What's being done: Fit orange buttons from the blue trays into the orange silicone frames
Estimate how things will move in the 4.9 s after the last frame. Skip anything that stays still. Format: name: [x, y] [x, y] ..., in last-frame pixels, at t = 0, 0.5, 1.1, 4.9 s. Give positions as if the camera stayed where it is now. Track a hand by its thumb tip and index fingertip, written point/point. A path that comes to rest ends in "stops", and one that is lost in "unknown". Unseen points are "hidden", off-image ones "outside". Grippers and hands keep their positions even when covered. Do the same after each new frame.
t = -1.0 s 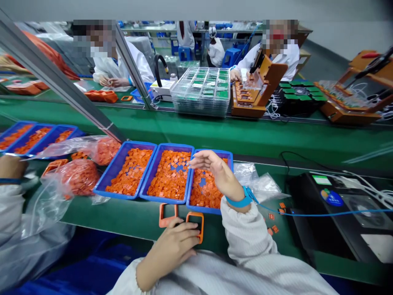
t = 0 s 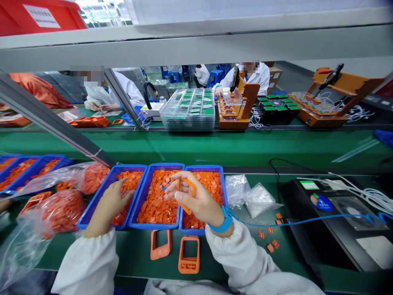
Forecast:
orange silicone frame: [187, 195] [189, 192] [194, 181] [195, 182]
left hand: [132, 190]/[129, 183] [133, 190]/[133, 192] [158, 175]/[162, 182] [174, 195]/[177, 195]
right hand: [173, 196]/[171, 180] [176, 189]/[175, 175] [185, 186]/[191, 166] [179, 195]/[193, 168]

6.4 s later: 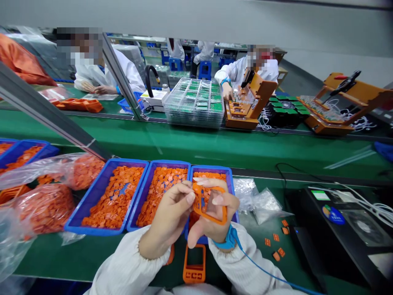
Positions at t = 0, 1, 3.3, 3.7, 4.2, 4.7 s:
orange silicone frame: [210, 203] [211, 207] [217, 196] [218, 195] [215, 189] [202, 194]
left hand: [194, 197]/[190, 197] [198, 197]/[205, 209] [213, 221]/[213, 227] [201, 219]/[210, 224] [188, 196]/[192, 188] [187, 187]/[187, 190]
right hand: [184, 247]/[217, 203] [203, 241]/[212, 197] [240, 210]/[220, 171] [242, 206]/[222, 171] [228, 205]/[229, 175] [188, 210]/[208, 205]

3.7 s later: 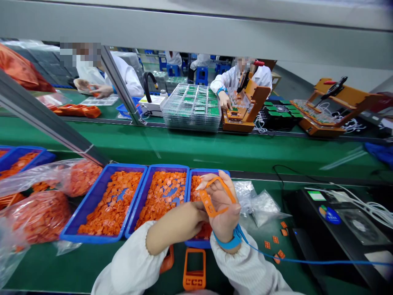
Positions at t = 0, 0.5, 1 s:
orange silicone frame: [217, 197] [214, 191] [201, 197]
left hand: [200, 222]/[210, 227] [188, 199]/[192, 191] [186, 190]/[186, 193]
right hand: [240, 207]/[220, 173] [227, 207]/[227, 178] [188, 213]/[207, 208]

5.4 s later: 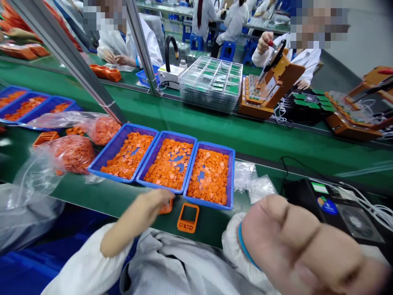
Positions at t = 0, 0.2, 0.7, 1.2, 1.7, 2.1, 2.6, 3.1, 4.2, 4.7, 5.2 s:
orange silicone frame: [188, 217] [190, 218] [190, 219] [189, 159] [201, 151] [207, 149] [213, 143] [209, 150] [217, 145] [219, 147] [216, 147]
left hand: [160, 199]/[171, 199] [176, 227]/[188, 228] [185, 236]/[188, 226] [184, 180]/[188, 175] [177, 146]/[189, 137] [188, 151]/[191, 150] [193, 149]/[195, 149] [194, 146]/[193, 151] [172, 174]/[180, 167] [169, 176]/[177, 170] unknown

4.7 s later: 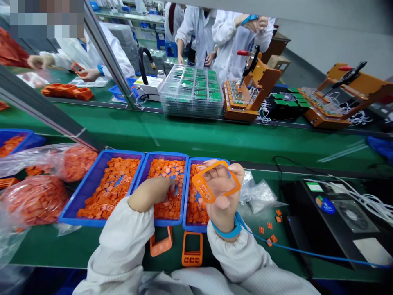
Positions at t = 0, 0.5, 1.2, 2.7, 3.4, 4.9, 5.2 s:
orange silicone frame: [216, 182] [213, 184] [211, 184] [210, 178] [199, 177] [190, 188] [188, 188]
right hand: [220, 208]/[225, 170] [213, 211]/[224, 174] [210, 207]/[222, 171] [229, 174]/[215, 163] [210, 184]/[206, 162] [199, 184]/[181, 165] [190, 185]/[175, 169]

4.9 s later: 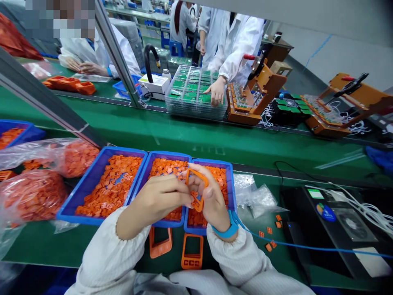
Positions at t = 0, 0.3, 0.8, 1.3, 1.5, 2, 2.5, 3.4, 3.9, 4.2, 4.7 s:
orange silicone frame: [196, 190] [194, 190] [208, 189] [227, 178] [226, 178] [225, 176] [223, 177] [208, 179] [204, 189] [203, 190] [200, 186]
small orange button: hidden hidden hidden hidden hidden hidden hidden [189, 190] [195, 200] hidden hidden
left hand: [188, 195]/[192, 205] [193, 197]/[191, 200] [197, 194]/[191, 189] [194, 209]/[196, 209] [194, 209]/[196, 211] [195, 208]/[195, 215] [202, 204]/[204, 206] [191, 190]/[192, 190] [195, 200]/[198, 203] [195, 205]/[198, 204] [197, 197]/[204, 191]
right hand: [207, 187]/[188, 166] [198, 188]/[182, 170] [217, 191]/[201, 169] [230, 186]/[226, 159] [227, 185]/[226, 159] [223, 183]/[225, 159] [221, 181]/[222, 159] [213, 191]/[209, 166] [204, 216]/[203, 180] [206, 213]/[204, 177] [202, 213]/[201, 176]

